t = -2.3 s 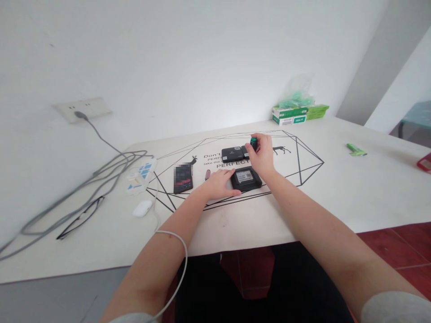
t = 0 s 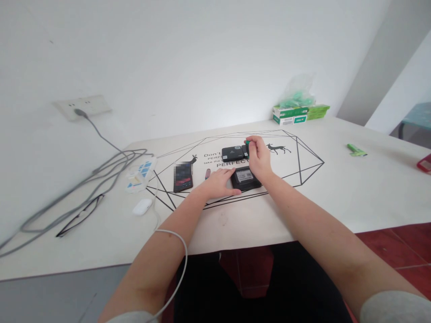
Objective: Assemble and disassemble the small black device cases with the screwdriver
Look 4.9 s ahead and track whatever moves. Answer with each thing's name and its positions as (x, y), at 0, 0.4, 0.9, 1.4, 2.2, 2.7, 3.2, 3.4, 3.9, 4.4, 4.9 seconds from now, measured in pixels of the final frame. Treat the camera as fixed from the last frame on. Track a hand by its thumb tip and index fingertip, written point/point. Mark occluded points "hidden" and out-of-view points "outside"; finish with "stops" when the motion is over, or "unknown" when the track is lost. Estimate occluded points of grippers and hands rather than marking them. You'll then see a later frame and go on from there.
right hand: (251, 143)/(246, 141) (253, 143)/(246, 140) (253, 143)/(248, 141) (250, 144)/(248, 141) (246, 146)/(247, 141) (244, 146)/(247, 142) (246, 146)/(247, 141) (249, 144)/(248, 141) (249, 144)/(248, 141) (249, 144)/(247, 140) (244, 149)/(247, 139)

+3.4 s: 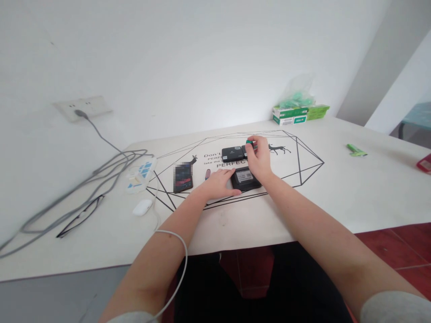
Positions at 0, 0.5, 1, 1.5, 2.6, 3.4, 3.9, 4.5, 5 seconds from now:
green and black screwdriver: (250, 144) (251, 145) (250, 143) (249, 148) hidden hidden hidden (265, 168) (265, 168)
small black device case: (246, 179) (247, 179) (246, 179) (246, 179) (246, 178) (246, 179) (237, 169) (214, 166) (210, 160)
left hand: (242, 193)/(236, 169) (243, 194)/(236, 169) (242, 194)/(236, 169) (242, 193)/(236, 169) (242, 194)/(236, 169) (242, 194)/(236, 169) (239, 190)/(230, 159) (216, 160)/(213, 158) (204, 157)/(204, 154)
right hand: (249, 145)/(248, 141) (249, 144)/(248, 141) (249, 144)/(247, 140) (244, 150)/(247, 139) (256, 163)/(255, 158) (242, 165)/(247, 163) (239, 148)/(239, 154) (224, 168)/(226, 177) (222, 174)/(222, 175)

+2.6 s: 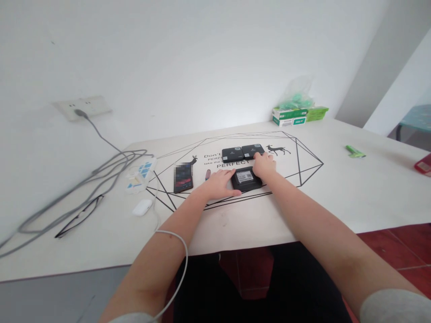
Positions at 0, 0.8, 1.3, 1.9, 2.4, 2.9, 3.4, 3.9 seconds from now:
small black device case: (246, 179) (246, 180) (238, 170) (214, 166) (210, 160) stops
left hand: (242, 194)/(236, 170) (242, 194)/(236, 170) (239, 190)/(230, 159) (216, 160)/(213, 158) (204, 157)/(205, 154) unknown
right hand: (257, 164)/(255, 158) (243, 165)/(248, 163) (239, 148)/(239, 154) (225, 168)/(226, 177) (223, 174)/(222, 175) (222, 176)/(222, 174) (222, 178)/(223, 179) (222, 179)/(223, 180)

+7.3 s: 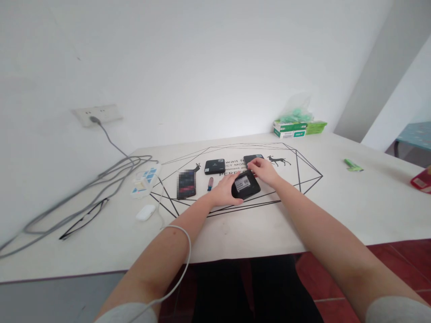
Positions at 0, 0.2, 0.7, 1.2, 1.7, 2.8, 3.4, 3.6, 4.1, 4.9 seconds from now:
green and black screwdriver: (266, 178) (266, 178) (257, 163) (243, 166) (241, 167) (243, 172) stops
small black device case: (246, 185) (246, 187) (252, 194) (252, 195) (254, 198) stops
left hand: (242, 203)/(239, 172) (241, 204)/(239, 172) (248, 213)/(245, 176) (247, 198)/(244, 185) (247, 201)/(246, 187) (242, 202)/(240, 185) stops
right hand: (249, 165)/(250, 167) (258, 170)/(263, 169) (255, 156)/(258, 146) (240, 166)/(240, 153) (239, 168)/(237, 156) (248, 161)/(239, 160) (242, 167)/(243, 158) (247, 166)/(239, 160) (239, 168)/(240, 161) (248, 163)/(240, 160)

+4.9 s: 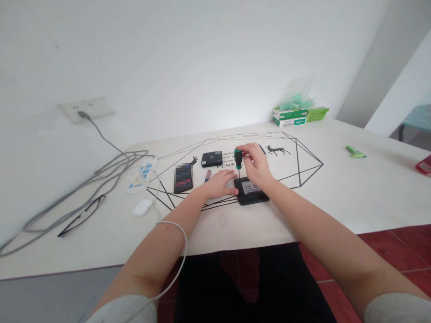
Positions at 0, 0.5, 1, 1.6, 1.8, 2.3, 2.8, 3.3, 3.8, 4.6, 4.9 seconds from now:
right hand: (244, 154)/(236, 151) (234, 159)/(237, 146) (236, 159)/(239, 145) (238, 159)/(236, 146) (241, 156)/(234, 148) (239, 158)/(235, 146) (242, 156)/(234, 148) (236, 159)/(236, 144) (237, 159)/(239, 145) (239, 158)/(233, 146) (236, 161)/(235, 143)

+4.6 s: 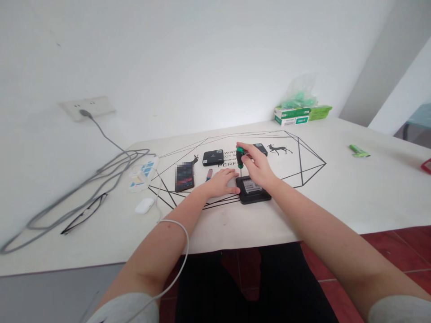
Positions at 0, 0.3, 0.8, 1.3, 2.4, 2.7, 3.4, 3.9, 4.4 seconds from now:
green and black screwdriver: (240, 161) (241, 158) (241, 157) (243, 157) (240, 159) (240, 158) (245, 154) (246, 154) (246, 159)
left hand: (241, 193)/(240, 176) (241, 193)/(240, 176) (241, 192)/(240, 176) (241, 192)/(239, 176) (241, 193)/(239, 176) (241, 192)/(239, 176) (240, 179)/(238, 176) (226, 173)/(227, 170) (249, 207)/(249, 176)
right hand: (241, 156)/(235, 145) (238, 159)/(237, 142) (238, 158)/(236, 142) (239, 157)/(240, 142) (237, 159)/(236, 146) (238, 159)/(238, 143) (244, 152)/(250, 138) (245, 151)/(250, 138) (244, 156)/(243, 142)

